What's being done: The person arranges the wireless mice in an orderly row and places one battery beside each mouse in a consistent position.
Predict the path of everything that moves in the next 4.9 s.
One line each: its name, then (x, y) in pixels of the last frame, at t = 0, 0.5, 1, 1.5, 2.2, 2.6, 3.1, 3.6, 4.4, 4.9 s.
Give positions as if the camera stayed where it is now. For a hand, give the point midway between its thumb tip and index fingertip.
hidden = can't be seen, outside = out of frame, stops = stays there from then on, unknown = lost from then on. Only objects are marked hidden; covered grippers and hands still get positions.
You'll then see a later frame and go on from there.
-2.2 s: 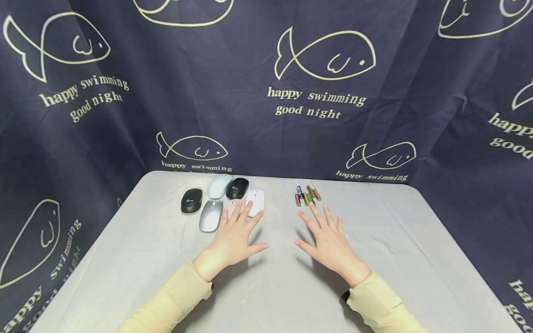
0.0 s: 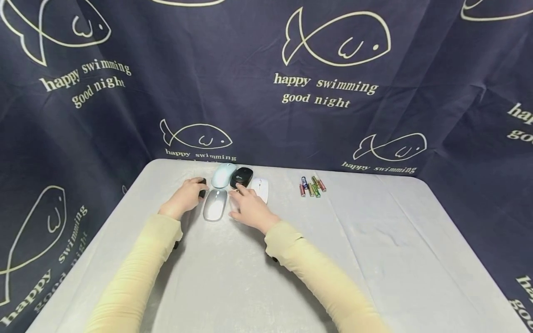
right hand: (234, 203) (233, 201) (233, 198) (235, 198) (252, 194) (270, 189) (302, 191) (326, 196) (341, 205) (338, 210)

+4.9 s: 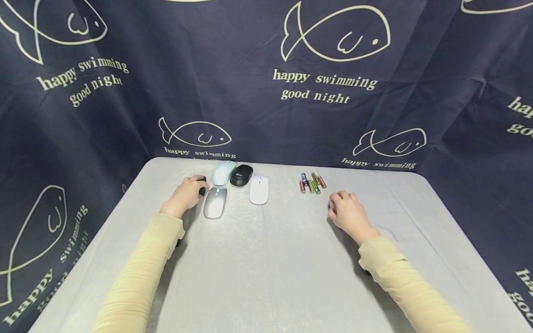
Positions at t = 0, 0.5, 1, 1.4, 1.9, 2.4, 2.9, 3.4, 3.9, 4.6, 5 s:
right hand: (338, 206) (335, 210) (333, 211) (331, 214) stops

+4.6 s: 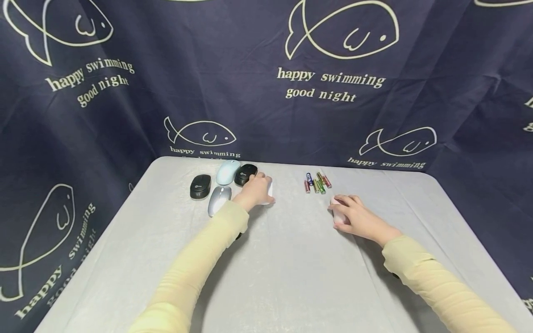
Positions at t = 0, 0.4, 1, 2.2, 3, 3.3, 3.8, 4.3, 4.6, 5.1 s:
white wireless mouse: (265, 191) (265, 191) (266, 191) (271, 195) (288, 202) (294, 206) (298, 209) stops
left hand: (278, 190) (278, 190) (278, 191) (283, 197) (300, 204) (306, 207) (310, 210) stops

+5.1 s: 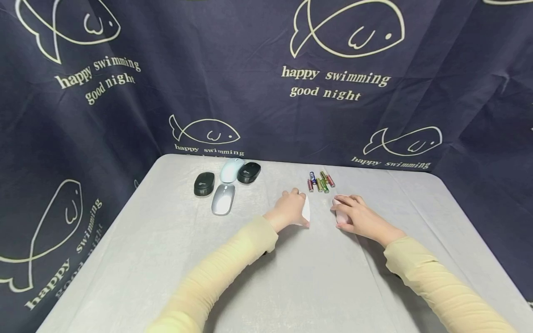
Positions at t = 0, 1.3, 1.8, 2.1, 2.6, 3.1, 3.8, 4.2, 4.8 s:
silver wireless mouse: (223, 199) (223, 199) (223, 199) (223, 199) (223, 199) (226, 198) (226, 199) (228, 200) (239, 200)
left hand: (312, 213) (303, 208) (271, 201) (258, 202) (241, 206) (235, 206) (235, 206) (238, 207) (250, 203)

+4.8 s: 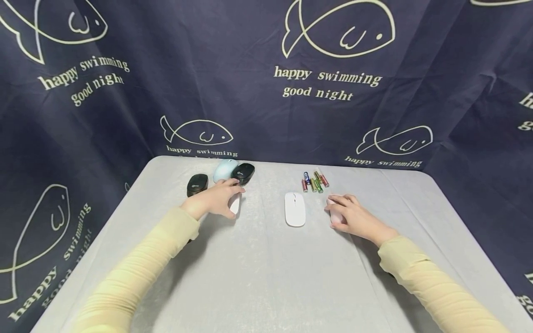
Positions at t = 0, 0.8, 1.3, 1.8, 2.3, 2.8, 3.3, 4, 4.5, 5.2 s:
silver wireless mouse: (232, 202) (248, 203) (257, 206) stops
left hand: (244, 204) (260, 205) (269, 209) (270, 211) (269, 212) (269, 212) (268, 208) (260, 191) (258, 176) (258, 164)

